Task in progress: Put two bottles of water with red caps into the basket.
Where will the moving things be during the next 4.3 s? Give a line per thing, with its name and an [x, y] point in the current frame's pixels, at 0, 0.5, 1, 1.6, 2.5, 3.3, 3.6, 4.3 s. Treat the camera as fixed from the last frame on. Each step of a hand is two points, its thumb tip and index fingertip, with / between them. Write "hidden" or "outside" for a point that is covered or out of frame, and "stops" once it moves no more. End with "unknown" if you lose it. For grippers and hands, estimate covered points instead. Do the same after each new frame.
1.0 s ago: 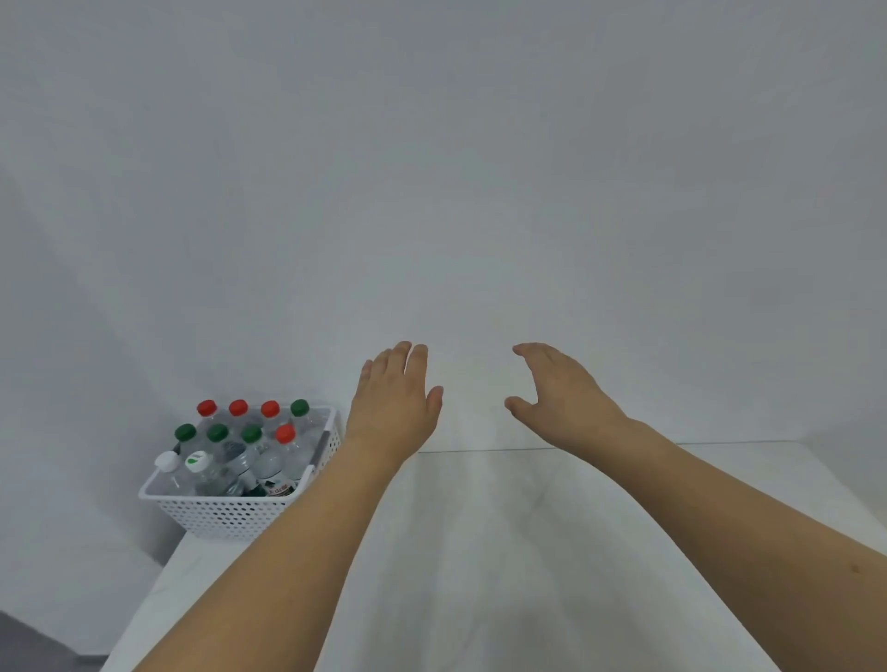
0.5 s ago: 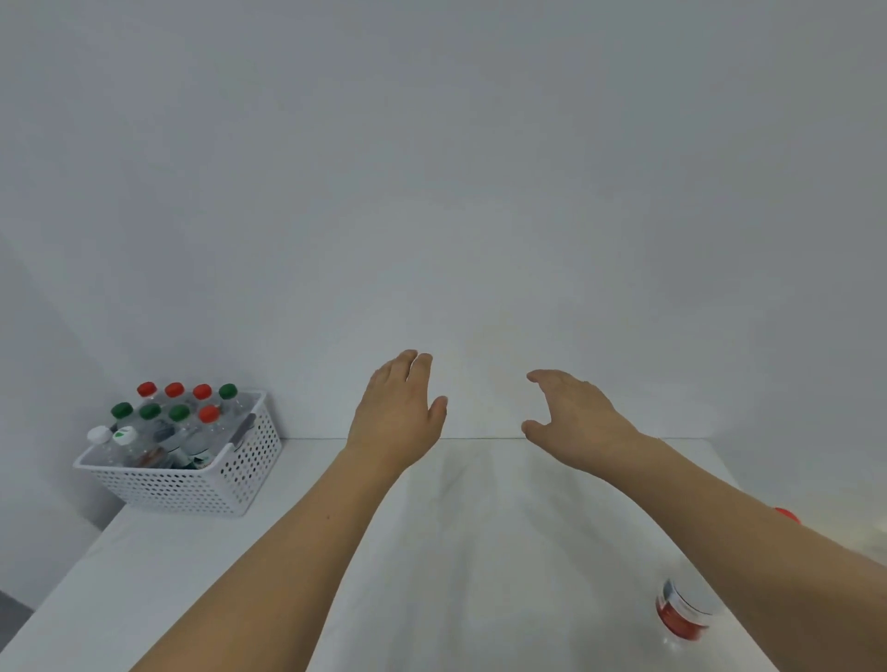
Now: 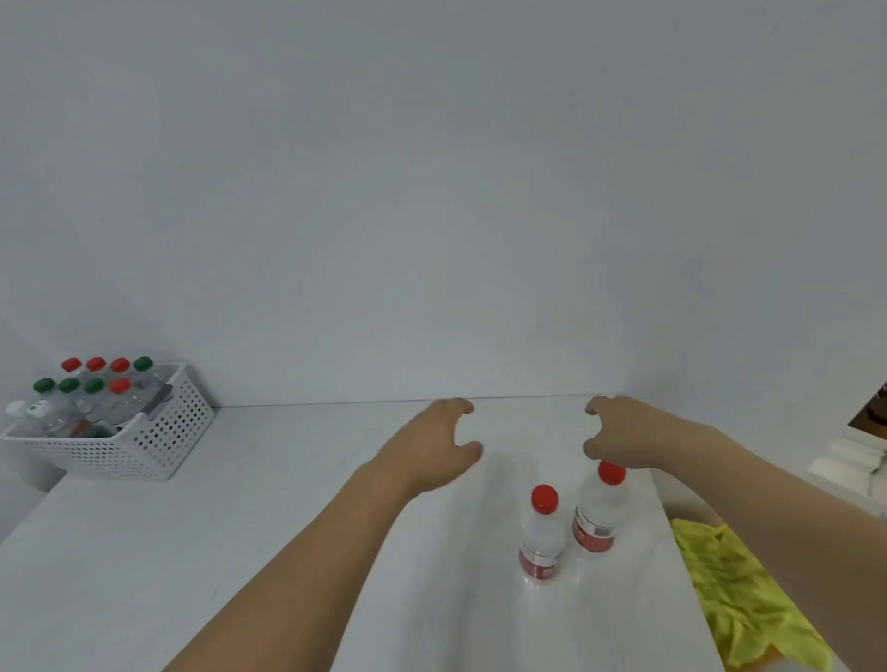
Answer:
red-capped water bottle: [542, 538] [547, 551] [475, 476] [333, 410] [43, 384] [73, 415] [104, 430] [122, 433]
red-capped water bottle: [600, 511] [609, 514] [552, 471] [349, 410] outside [23, 408] [64, 417] [87, 423]
left hand: [482, 442]/[472, 400] [563, 509]/[545, 499] [468, 429]/[450, 426] [298, 361]/[282, 360] outside [27, 377]/[18, 379] [61, 407]/[48, 407] [80, 412]/[70, 412]
right hand: [591, 448]/[588, 410] [608, 477]/[598, 470] [542, 439]/[536, 425] [374, 372]/[372, 359] [32, 363]/[34, 349] [55, 391]/[63, 380] [90, 403]/[93, 396] [103, 420]/[106, 410]

